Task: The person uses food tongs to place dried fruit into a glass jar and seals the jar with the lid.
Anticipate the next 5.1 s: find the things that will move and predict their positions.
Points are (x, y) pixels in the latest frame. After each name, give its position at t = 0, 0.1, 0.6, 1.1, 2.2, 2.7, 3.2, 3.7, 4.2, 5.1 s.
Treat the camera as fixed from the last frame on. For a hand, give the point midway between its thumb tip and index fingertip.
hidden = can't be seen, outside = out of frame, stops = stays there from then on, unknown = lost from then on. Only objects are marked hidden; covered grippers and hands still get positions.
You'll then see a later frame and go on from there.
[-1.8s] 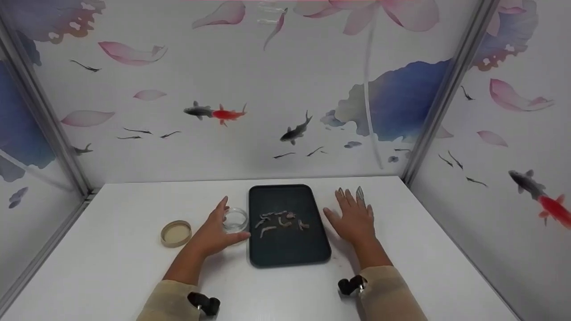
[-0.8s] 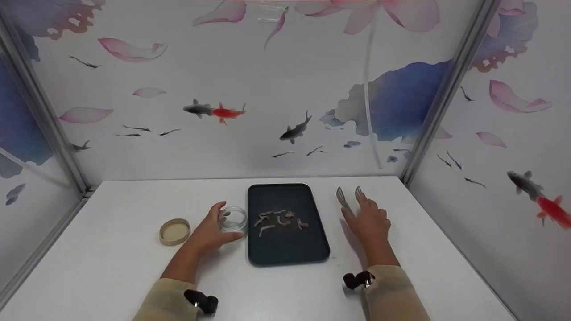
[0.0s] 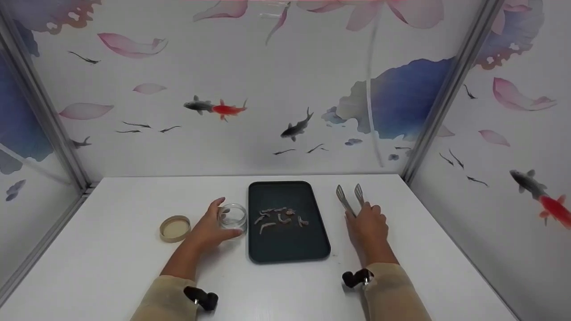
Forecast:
metal food tongs: (353, 205) (353, 205) (354, 204) (344, 200) (326, 205) (318, 219) (318, 219) (316, 209) (296, 198) (270, 197)
dried fruit strip: (302, 221) (302, 221) (302, 221) (302, 221) (302, 221) (302, 221) (302, 221) (298, 207) (275, 192) (247, 192)
right hand: (360, 209) (360, 211) (362, 210) (352, 205) (338, 213) (335, 225) (334, 227) (329, 216) (308, 207) (282, 207)

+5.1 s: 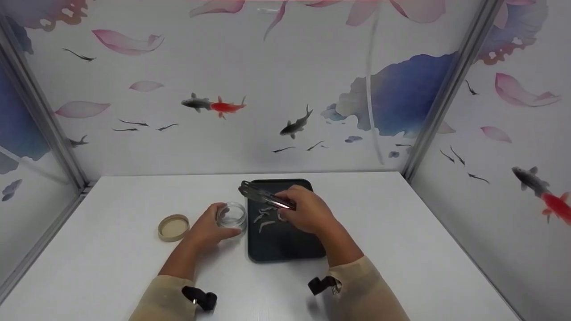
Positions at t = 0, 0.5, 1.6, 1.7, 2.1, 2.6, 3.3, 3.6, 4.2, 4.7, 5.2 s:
metal food tongs: (268, 197) (256, 199) (259, 204) (262, 202) (281, 193) (293, 197) (304, 206) (304, 210) (306, 207) (307, 206) (306, 199)
dried fruit strip: (246, 191) (234, 194) hidden hidden hidden hidden hidden hidden hidden hidden hidden
reddish dried fruit piece: (289, 210) (289, 210) (289, 210) (289, 210) (289, 210) (289, 210) (289, 210) (290, 210) (293, 207) (293, 207) (291, 198)
right hand: (282, 205) (270, 207) (274, 209) (276, 207) (292, 200) (305, 203) (318, 211) (319, 214) (319, 213) (319, 213) (317, 205)

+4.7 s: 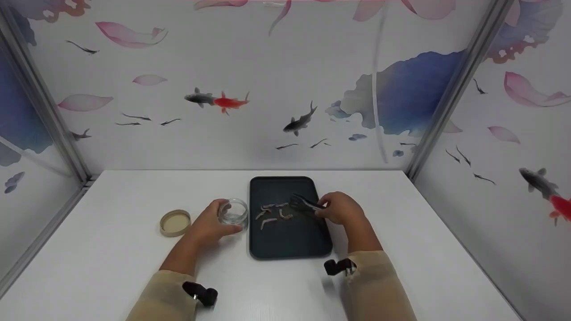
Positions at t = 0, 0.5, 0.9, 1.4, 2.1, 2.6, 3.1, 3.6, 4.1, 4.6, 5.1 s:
metal food tongs: (310, 204) (308, 196) (297, 190) (280, 190) (259, 199) (255, 204) (255, 204) (256, 203) (266, 199) (287, 194) (294, 198)
reddish dried fruit piece: (295, 204) (293, 195) (284, 187) (264, 186) (239, 194) (236, 199) hidden hidden hidden hidden hidden
right hand: (321, 211) (319, 203) (310, 198) (293, 198) (269, 209) (267, 213) (267, 211) (268, 210) (279, 206) (297, 201) (306, 204)

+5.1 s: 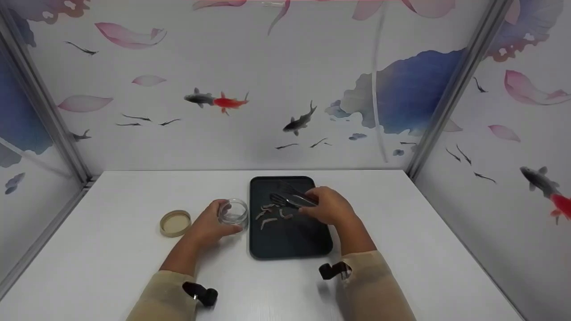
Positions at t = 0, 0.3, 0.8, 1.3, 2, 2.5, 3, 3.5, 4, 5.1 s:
metal food tongs: (294, 198) (298, 199) (299, 201) (298, 201) (297, 203) (296, 199) (292, 193) (284, 190) (271, 194) (253, 204)
dried fruit strip: (282, 205) (282, 205) (282, 205) (283, 202) (284, 201) (283, 197) (278, 189) (269, 186) (254, 188) (235, 199)
right hand: (307, 204) (309, 206) (309, 208) (310, 208) (310, 210) (309, 207) (305, 202) (297, 200) (283, 203) (266, 214)

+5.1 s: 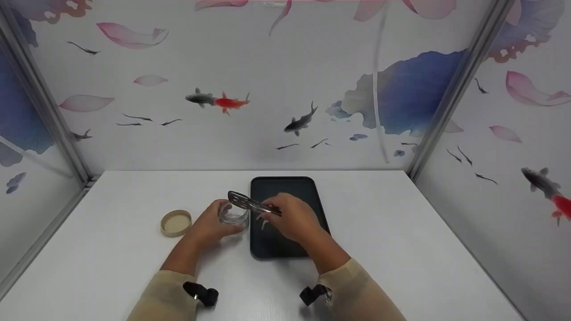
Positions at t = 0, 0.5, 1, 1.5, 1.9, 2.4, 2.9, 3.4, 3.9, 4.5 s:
metal food tongs: (254, 204) (254, 204) (255, 203) (271, 192) (282, 193) (286, 200) (286, 202) stops
right hand: (266, 214) (266, 212) (269, 208) (283, 199) (294, 203) (298, 206) (298, 209) (299, 210) (298, 212) (297, 215)

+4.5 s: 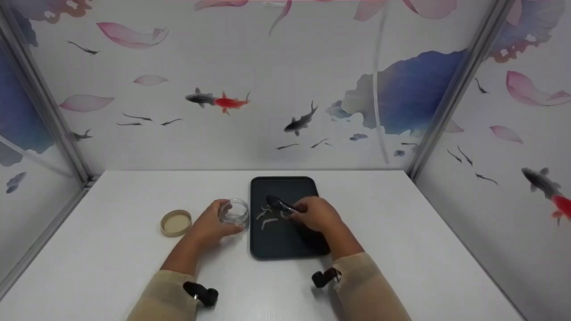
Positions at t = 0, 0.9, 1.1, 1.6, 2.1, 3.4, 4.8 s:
metal food tongs: (285, 205) (285, 203) (285, 204) (285, 204) (284, 200) (268, 197) (252, 203)
dried fruit strip: (271, 205) (271, 205) (271, 205) (272, 202) (271, 198) (251, 189) hidden
right hand: (297, 215) (298, 210) (297, 212) (295, 215) (296, 212) (280, 205) (265, 211)

